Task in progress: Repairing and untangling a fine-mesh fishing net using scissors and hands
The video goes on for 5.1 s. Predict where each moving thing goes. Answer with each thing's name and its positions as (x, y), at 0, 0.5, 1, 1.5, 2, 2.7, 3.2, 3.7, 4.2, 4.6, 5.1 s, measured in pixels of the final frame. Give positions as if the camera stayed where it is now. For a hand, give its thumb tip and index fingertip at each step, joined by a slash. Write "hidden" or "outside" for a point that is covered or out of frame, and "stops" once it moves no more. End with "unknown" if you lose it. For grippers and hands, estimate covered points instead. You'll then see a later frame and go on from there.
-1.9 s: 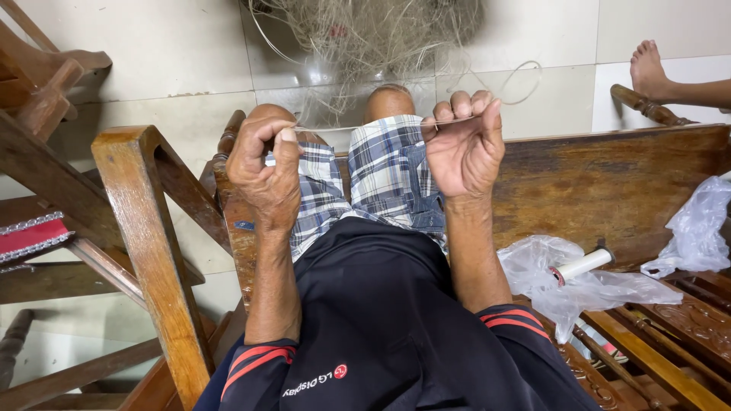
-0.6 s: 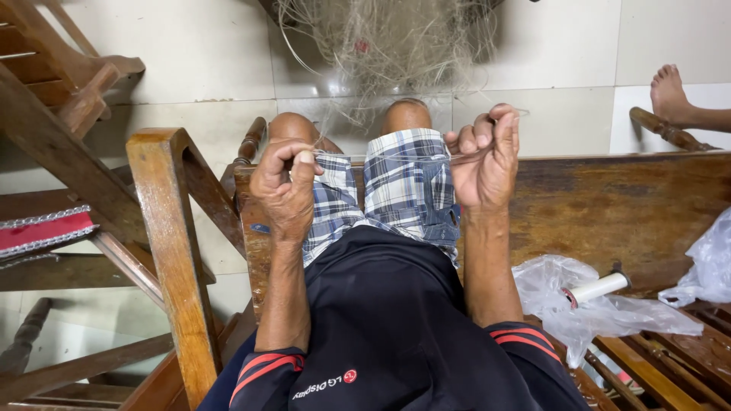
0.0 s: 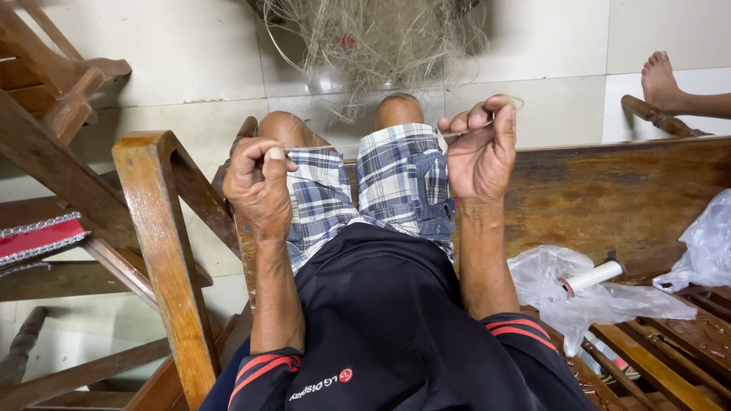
translucent nylon fishing net with edge line: (371, 142) (384, 149) (380, 144) (383, 146) (376, 151) (373, 123) (344, 152) (351, 155) (369, 154) (381, 157) (397, 158)
left hand: (275, 146)/(279, 146) (288, 142)/(292, 144) (290, 140)/(293, 140) (293, 139)/(296, 140) (290, 143)/(293, 142) (311, 149)/(315, 147) (323, 153)/(328, 152) (334, 152)/(338, 150) (340, 157)/(344, 155) (344, 160)/(350, 158) (387, 150)/(384, 152)
right hand: (511, 110)/(493, 99) (500, 129)/(485, 120) (488, 129)/(474, 122) (496, 131)/(484, 124) (485, 131)/(475, 122) (499, 119)/(474, 103) (359, 150)/(352, 144) (371, 150)/(365, 148) (390, 149)/(385, 145) (399, 153)/(395, 150) (406, 158)/(405, 154)

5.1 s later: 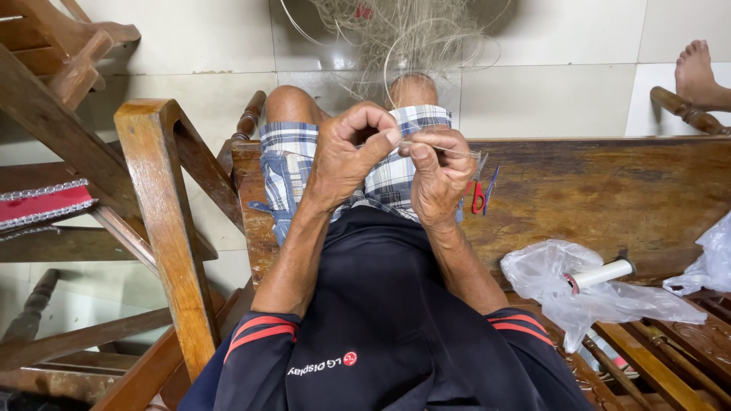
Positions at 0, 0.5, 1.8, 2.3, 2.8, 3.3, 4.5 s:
translucent nylon fishing net with edge line: (409, 142) (409, 140) (420, 134) (425, 136) (413, 132) (404, 133) (407, 133)
left hand: (399, 133)/(395, 135) (394, 141)/(393, 148) (389, 100)/(403, 107) (393, 98)/(392, 104) (358, 98)/(362, 105) (353, 93)/(357, 99) (365, 95)/(369, 93)
right hand: (418, 143)/(418, 138) (427, 133)/(419, 135) (436, 135)/(431, 139) (441, 130)/(436, 136) (427, 129)/(424, 134) (422, 127)/(421, 131) (425, 134)/(423, 134)

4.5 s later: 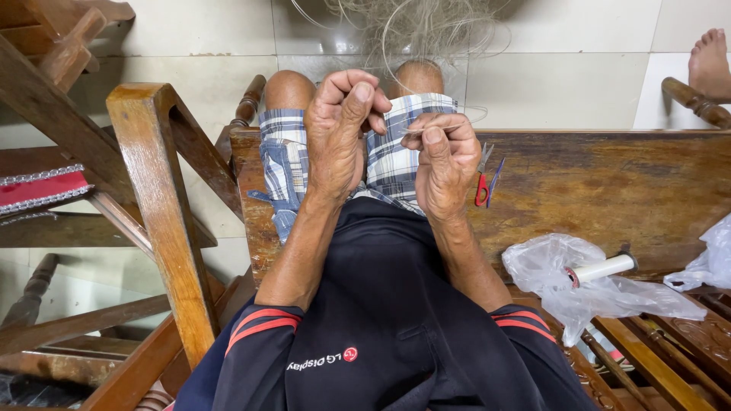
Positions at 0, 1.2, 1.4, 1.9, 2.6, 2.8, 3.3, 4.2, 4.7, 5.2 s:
translucent nylon fishing net with edge line: (411, 129) (427, 126) (424, 125) (415, 139) (404, 140) (402, 136) (409, 134) (425, 134) (448, 130) (510, 128)
left hand: (367, 88)/(372, 86) (409, 111)/(405, 114) (406, 111)/(402, 114) (404, 121)/(402, 125) (394, 138)/(394, 135) (396, 136)/(394, 134) (401, 136)/(402, 127) (377, 92)/(381, 94) (435, 77)/(431, 80) (475, 115)/(476, 115)
right hand: (430, 131)/(427, 130) (439, 129)/(440, 129) (437, 131)/(439, 131) (426, 141)/(427, 139) (412, 136)/(410, 136) (410, 136)/(411, 133) (414, 138)/(412, 138) (442, 135)/(440, 134) (460, 137)/(460, 138) (537, 148)/(540, 147)

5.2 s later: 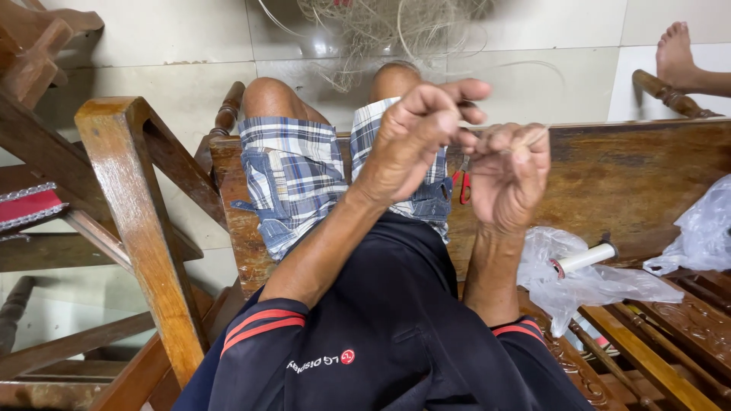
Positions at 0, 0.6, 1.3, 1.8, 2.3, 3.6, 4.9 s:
translucent nylon fishing net with edge line: (485, 130) (516, 138) (535, 113) (507, 115) (461, 117) (462, 124) (459, 127)
left hand: (451, 119)/(452, 119) (448, 46)/(461, 32) (423, 56)/(419, 63) (386, 73)/(370, 94) (356, 75)/(340, 101) (452, 110)/(449, 114) (451, 127)/(446, 126)
right hand: (513, 148)/(516, 147) (530, 141)/(537, 139) (568, 127)/(572, 125) (522, 117)/(527, 119) (483, 111)/(483, 115) (474, 126)/(468, 128) (480, 124)/(467, 125)

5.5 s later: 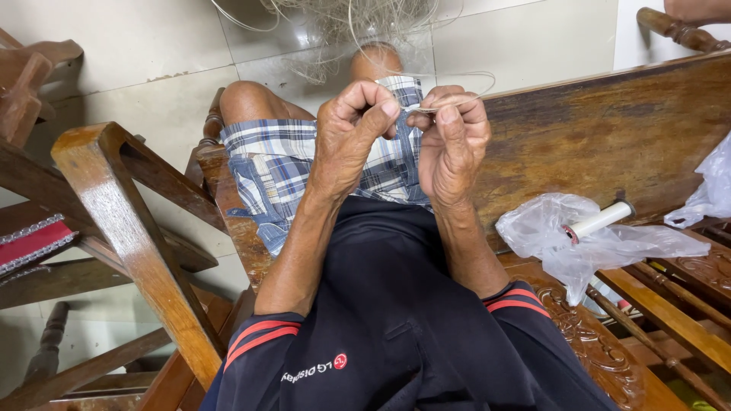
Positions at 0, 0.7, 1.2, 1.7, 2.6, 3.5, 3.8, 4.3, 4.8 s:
translucent nylon fishing net with edge line: (420, 110) (413, 119) (413, 119) (413, 120) (403, 130) (387, 136) (390, 133) (388, 131) (383, 127)
left hand: (397, 105)/(394, 114) (401, 121)/(392, 130) (399, 128)/(391, 141) (394, 134)/(387, 143) (393, 108)/(401, 108) (365, 120)/(369, 124) (373, 126)/(371, 124) (383, 136)/(373, 128) (366, 125)/(361, 117)
right hand: (449, 106)/(440, 106) (426, 114)/(422, 115) (432, 113)/(431, 114) (432, 111)/(433, 114) (406, 132)/(406, 136) (399, 131)/(399, 132) (404, 127)/(403, 129) (398, 125)/(397, 128) (392, 127)/(391, 130)

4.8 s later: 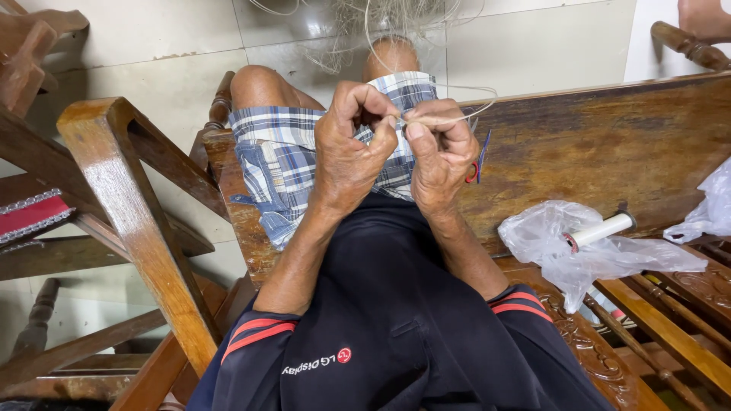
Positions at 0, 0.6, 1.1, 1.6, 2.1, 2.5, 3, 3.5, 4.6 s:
translucent nylon fishing net with edge line: (404, 120) (393, 121) (393, 125) (401, 127) (402, 126) (401, 126) (390, 126) (392, 126) (416, 128)
left hand: (387, 116)/(383, 108) (377, 114)/(370, 105) (379, 126)/(383, 114) (394, 134)/(394, 130) (397, 129)/(394, 129) (391, 130)/(388, 137) (385, 128)/(381, 134) (385, 130)/(382, 132) (408, 136)/(406, 136)
right hand: (414, 120)/(412, 123) (399, 124)/(401, 129) (398, 128)/(402, 134) (415, 115)/(406, 136) (418, 113)/(407, 138) (428, 111)/(408, 128) (410, 114)/(397, 113) (404, 117)/(397, 117) (428, 120)/(432, 123)

